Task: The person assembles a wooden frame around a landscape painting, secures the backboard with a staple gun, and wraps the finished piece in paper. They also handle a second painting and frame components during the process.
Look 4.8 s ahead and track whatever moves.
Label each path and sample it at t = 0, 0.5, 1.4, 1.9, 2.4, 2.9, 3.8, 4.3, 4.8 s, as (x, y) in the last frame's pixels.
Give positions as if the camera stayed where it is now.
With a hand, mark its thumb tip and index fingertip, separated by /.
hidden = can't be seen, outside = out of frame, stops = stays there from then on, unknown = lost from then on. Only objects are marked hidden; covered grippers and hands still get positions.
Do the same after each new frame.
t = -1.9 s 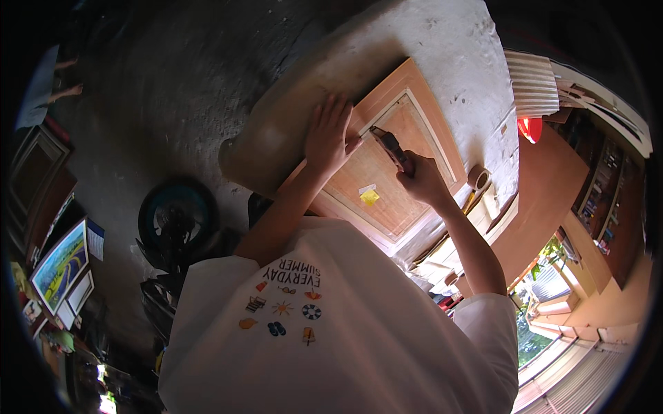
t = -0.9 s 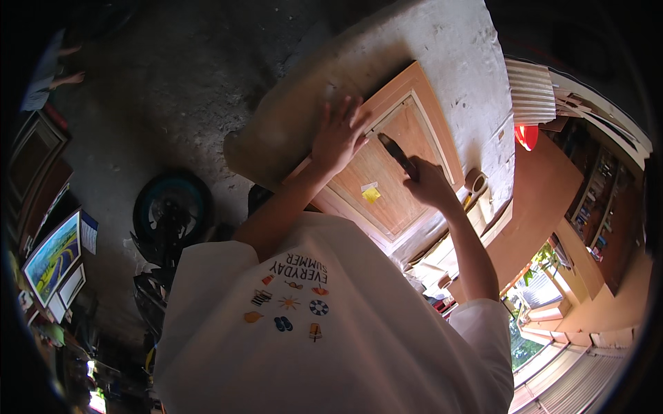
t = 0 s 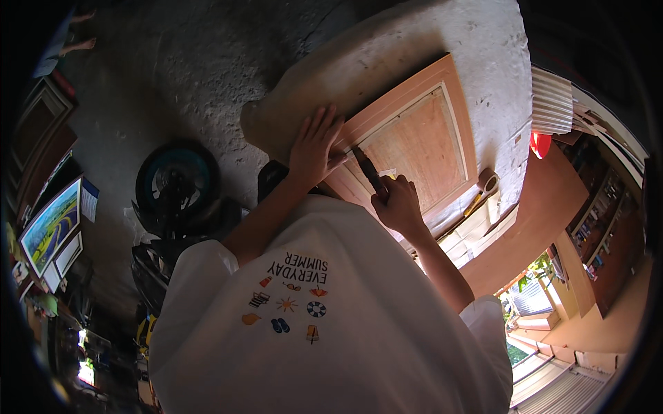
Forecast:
dark red staple gun: (370, 173) (366, 169) (402, 232) (433, 219) (457, 198) (459, 198) (448, 222) (424, 217) (450, 177)
left hand: (345, 157)/(341, 118) (343, 156)/(342, 119) (332, 150)/(334, 140) (442, 173)/(463, 158) (451, 167)/(468, 150) (453, 169)/(469, 153) (447, 171)/(456, 170) (448, 176)/(458, 168) (447, 145)/(464, 128)
right hand: (381, 193)/(379, 189) (379, 187)/(380, 188) (397, 236)/(393, 236) (432, 222)/(424, 220) (457, 198)/(448, 202) (460, 198)/(452, 203) (446, 224)/(439, 226) (425, 218)/(417, 219) (451, 177)/(440, 178)

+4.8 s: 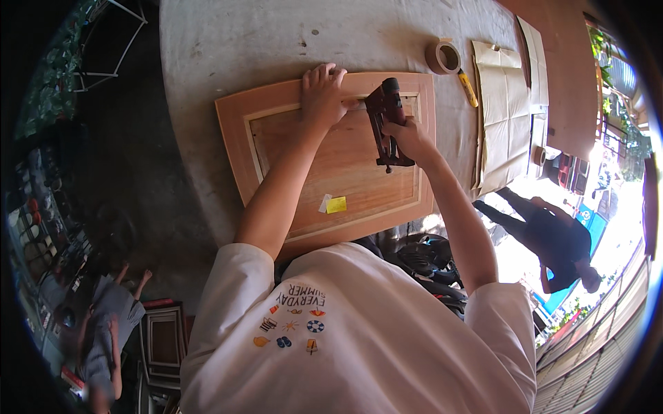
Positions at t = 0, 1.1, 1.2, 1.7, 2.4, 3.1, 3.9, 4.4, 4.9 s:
dark red staple gun: (390, 123) (393, 121) (393, 119) (391, 116) (382, 179) (352, 135) (356, 129) (354, 128) (363, 153)
left hand: (355, 101)/(344, 69) (358, 101)/(346, 73) (358, 100)/(346, 72) (359, 98)/(346, 68) (369, 113)/(362, 107) (312, 106)/(303, 72) (320, 109)/(310, 76) (321, 108)/(309, 76) (324, 108)/(323, 86)
right hand: (385, 126)/(385, 133) (386, 124)/(388, 130) (386, 123)/(388, 129) (386, 119)/(391, 128) (377, 182)/(378, 185) (350, 138)/(350, 149) (343, 128)/(346, 138) (343, 125)/(346, 137) (350, 157)/(354, 165)

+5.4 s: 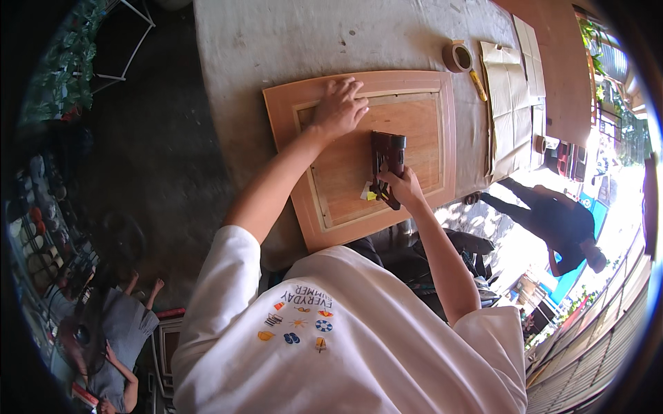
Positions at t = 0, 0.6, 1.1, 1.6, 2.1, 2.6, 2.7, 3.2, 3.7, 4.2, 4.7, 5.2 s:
wooden picture frame with backboard: (374, 154) (374, 154) (374, 154) (374, 154) (374, 154) (381, 153) (367, 149) (367, 141) (373, 144) (367, 102) (358, 144) (366, 143)
dark red staple gun: (387, 169) (348, 133) (350, 125) (376, 177) (470, 149) stops
left hand: (365, 111)/(364, 98) (317, 110)/(311, 76) (319, 112)/(312, 78) (322, 116)/(324, 103) (329, 117)/(315, 109) (381, 224)/(382, 226) (381, 215)/(379, 217) (389, 190)/(378, 203) (391, 194)/(375, 198) (273, 134)/(206, 148) (349, 87)/(331, 54) (314, 103)/(275, 73)
right hand: (385, 174)/(388, 177) (344, 134)/(349, 145) (345, 122)/(348, 133) (380, 175)/(375, 177) (464, 152)/(475, 156) (420, 90)/(429, 79) (388, 77)/(396, 65) (380, 71)/(386, 61) (398, 65)/(409, 50) (452, 99)/(436, 87) (375, 212)/(364, 220) (453, 161)/(470, 148)

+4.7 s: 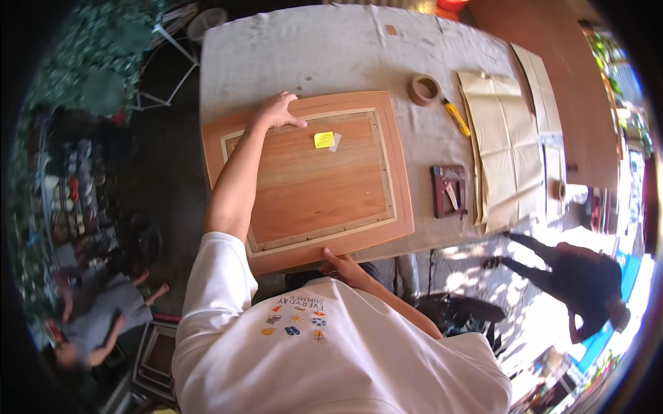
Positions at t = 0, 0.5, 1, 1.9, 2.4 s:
dark red staple gun: (449, 191) (449, 191) (478, 195) (280, 128) (279, 126)
left hand: (304, 127)/(295, 100) (279, 142)/(245, 116) (263, 148)/(234, 137) stops
right hand: (326, 248)/(321, 257) (432, 205)/(453, 190) (477, 199)/(476, 197) (280, 134)/(293, 130) (278, 132)/(290, 126)

